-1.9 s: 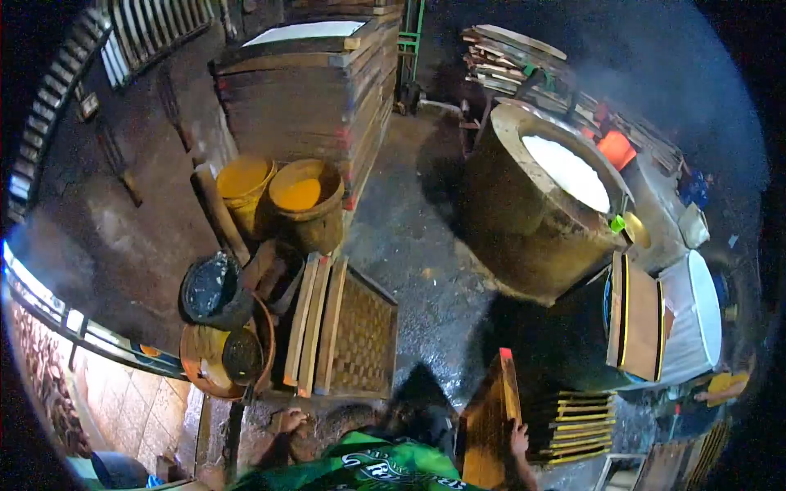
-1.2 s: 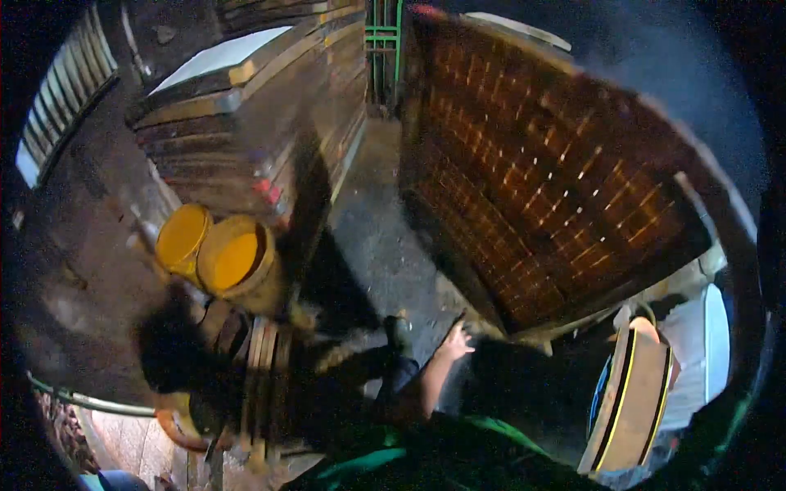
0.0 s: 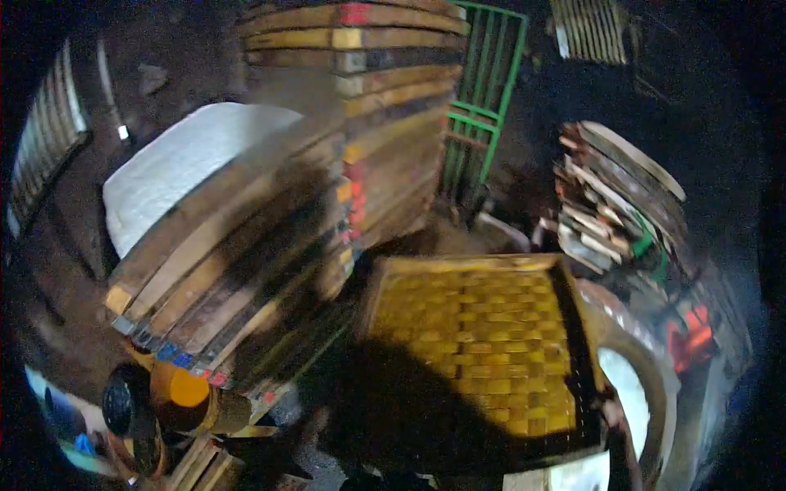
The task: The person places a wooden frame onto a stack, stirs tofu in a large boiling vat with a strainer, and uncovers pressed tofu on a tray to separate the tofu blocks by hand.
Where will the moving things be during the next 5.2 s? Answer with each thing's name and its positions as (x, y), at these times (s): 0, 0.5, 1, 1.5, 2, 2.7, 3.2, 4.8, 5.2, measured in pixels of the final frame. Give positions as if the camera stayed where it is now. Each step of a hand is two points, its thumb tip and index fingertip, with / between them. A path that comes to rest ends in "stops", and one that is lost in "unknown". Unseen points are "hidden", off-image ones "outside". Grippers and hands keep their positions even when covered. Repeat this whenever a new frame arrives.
wooden frame tray with woven bamboo bottom: (473, 362) (509, 40) outside outside outside outside hidden hidden hidden
left hand: (354, 392)/(358, 390) outside outside outside outside (320, 126)/(297, 106) (361, 488)/outside unknown
right hand: (573, 371)/(575, 345) (609, 160)/(607, 139) (556, 15)/(556, 7) outside outside (409, 108)/(407, 98) (277, 399)/(276, 400) unknown

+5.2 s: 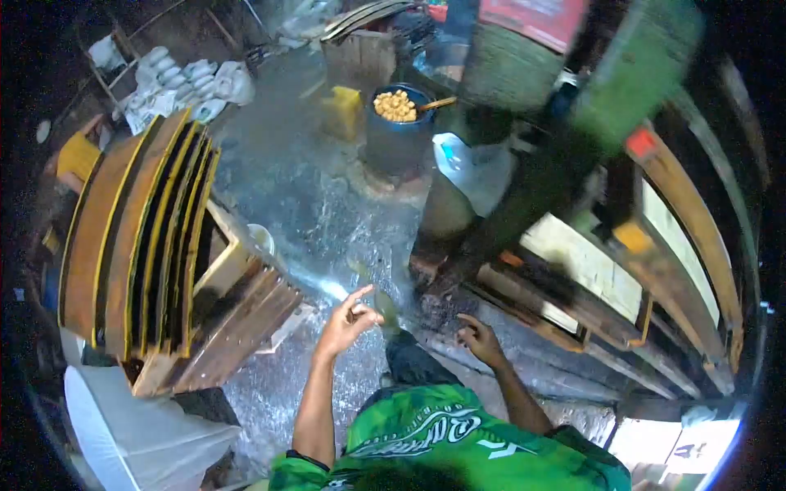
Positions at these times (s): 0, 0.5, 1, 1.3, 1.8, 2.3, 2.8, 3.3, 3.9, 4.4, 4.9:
long-handled wire strainer: (420, 108) (420, 108) (420, 108) (420, 108) (437, 95) (481, 68) (657, 95) (689, 134) (698, 148) (703, 151) (646, 78)
batch of fried tofu cubes: (394, 106) (394, 106) (394, 106) (394, 106) (412, 91) (457, 46) (653, 78) (684, 118) (682, 133) hidden hidden
left hand: (376, 315)/(375, 295) (308, 180)/(311, 183) (306, 133)/(308, 135) (329, 101)/(329, 108) (417, 78)/(413, 87) (494, 53)/(489, 59) (551, 107)/(546, 114) (575, 126)/(569, 132) (585, 137)/(579, 143) (584, 138)/(579, 142) (561, 153)/(559, 157)
right hand: (457, 334)/(454, 323) (358, 158)/(357, 160) (412, 113)/(418, 113) (466, 94)/(471, 88) (495, 80)/(492, 81) (551, 90)/(549, 92) (660, 116)/(660, 117) (689, 151)/(688, 153) (699, 171)/(697, 174) (705, 176)/(705, 181) (660, 114)/(658, 116)

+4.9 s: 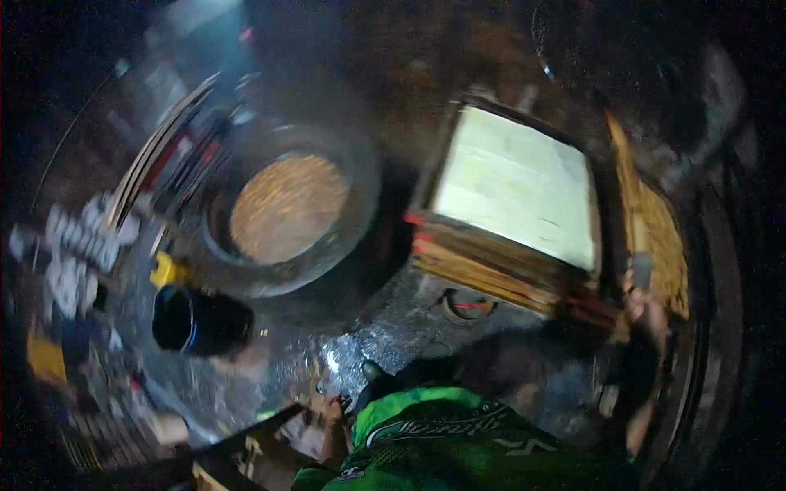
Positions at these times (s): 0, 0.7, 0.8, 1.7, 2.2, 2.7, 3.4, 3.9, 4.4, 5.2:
long-handled wire strainer: (614, 129) (324, 183) (313, 186) (302, 169) (301, 189) (292, 217) (281, 223) (286, 189) (303, 201) (283, 185)
left hand: (336, 393)/(342, 391) (318, 446)/(327, 447) (325, 445)/(333, 445) (296, 411)/(303, 412) (294, 406)/(300, 407) (285, 397)/(290, 399) (281, 384)/(285, 382) (302, 409)/(307, 410) (290, 388)/(296, 387) (308, 417)/(314, 418)
right hand: (636, 289)/(627, 283) (331, 220)/(334, 218) (317, 211)/(320, 209) (304, 187)/(305, 182) (328, 201)/(326, 195) (298, 221)/(300, 220) (326, 239)/(324, 233) (292, 201)/(294, 201) (342, 205)/(346, 206) (289, 202)/(294, 197)

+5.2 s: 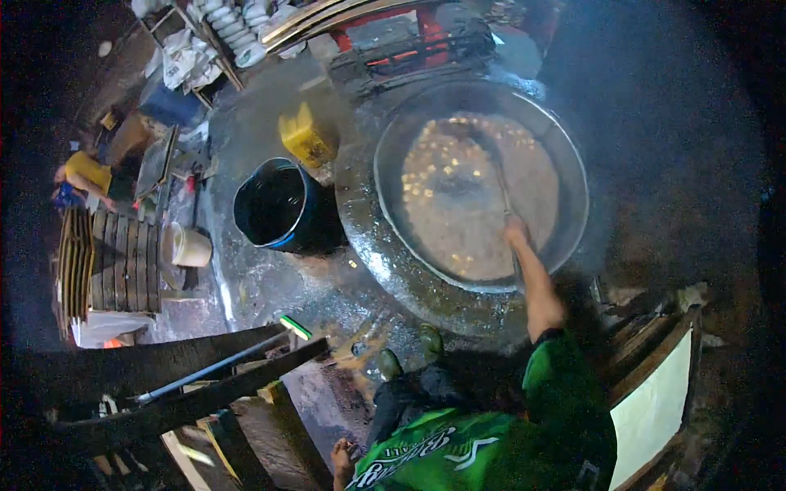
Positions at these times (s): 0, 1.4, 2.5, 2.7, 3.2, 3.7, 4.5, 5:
long-handled wire strainer: (500, 174) (562, 180) (539, 202) (527, 210) (565, 178) (508, 241) (544, 194) (509, 240)
left hand: (342, 437)/(346, 441) (344, 427)/(345, 428) (343, 433)/(345, 433) (344, 422)/(347, 425) (334, 429)/(337, 429) (344, 426)/(348, 427) (331, 439)/(335, 440) (336, 422)/(340, 419)
right hand: (502, 225)/(509, 221) (557, 235)/(560, 228) (540, 245)/(543, 243) (553, 275)/(554, 272) (563, 230)/(568, 232) (540, 306)/(544, 294) (537, 239)/(543, 238) (551, 322)/(550, 307)

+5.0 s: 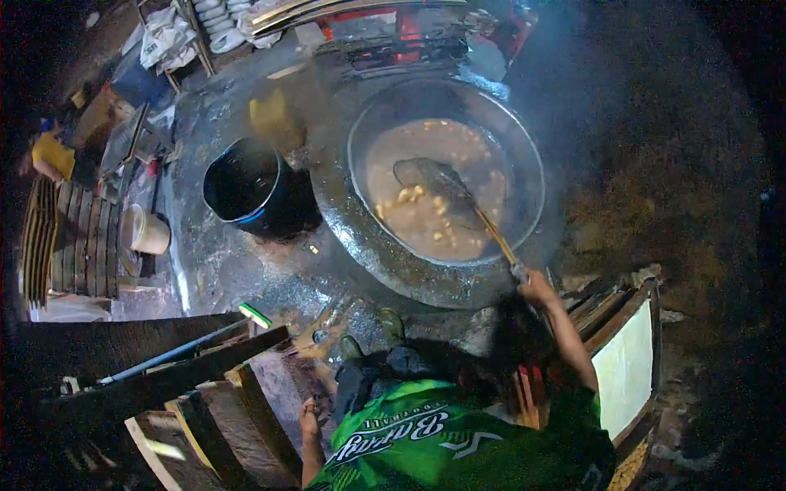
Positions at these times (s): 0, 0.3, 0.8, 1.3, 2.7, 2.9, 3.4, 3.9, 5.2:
long-handled wire strainer: (476, 211) (523, 189) (486, 207) (516, 182) (457, 149) (467, 173) (515, 145) (474, 189) (504, 195)
left hand: (311, 400)/(314, 398) (308, 405)/(310, 404) (311, 413)/(315, 413) (299, 409)/(303, 409) (306, 432)/(310, 430) (316, 415)/(320, 417) (307, 412)/(309, 414) (315, 409)/(321, 409) (305, 417)/(307, 415)
right hand: (519, 284)/(516, 271) (530, 238)/(534, 229) (503, 255)/(507, 251) (519, 235)/(521, 226) (472, 193)/(476, 188) (500, 222)/(501, 218) (514, 188)/(518, 187) (514, 241)/(515, 233) (530, 249)/(529, 238)

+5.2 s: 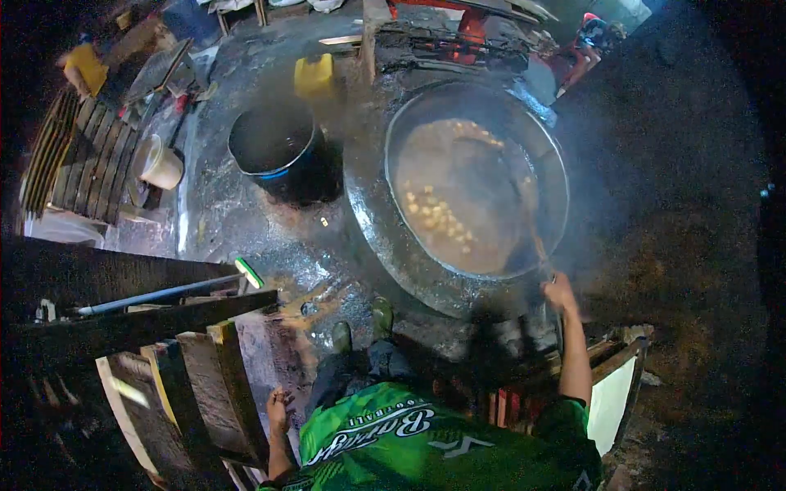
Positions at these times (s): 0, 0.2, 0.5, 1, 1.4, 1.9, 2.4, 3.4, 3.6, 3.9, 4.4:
long-handled wire strainer: (532, 221) (550, 200) (523, 213) (508, 213) (529, 161) (524, 197) (512, 136) (491, 131) (487, 175) (512, 213) (532, 263)
left hand: (280, 390)/(282, 388) (278, 403)/(281, 402) (285, 415)/(288, 415) (285, 390)/(289, 388) (281, 413)/(285, 417) (295, 396)/(297, 396) (286, 399)/(288, 401) (295, 401)/(298, 403) (301, 406)/(304, 408) (303, 385)/(309, 386) (302, 355)/(306, 355)
right hand: (544, 280)/(544, 269) (546, 242)/(551, 236) (510, 248)/(516, 246) (538, 296)/(537, 291) (515, 205)/(522, 203) (543, 260)/(544, 248) (509, 179)/(514, 177) (493, 181)/(499, 173) (494, 224)/(500, 209) (537, 296)/(543, 267) (506, 388)/(526, 368)

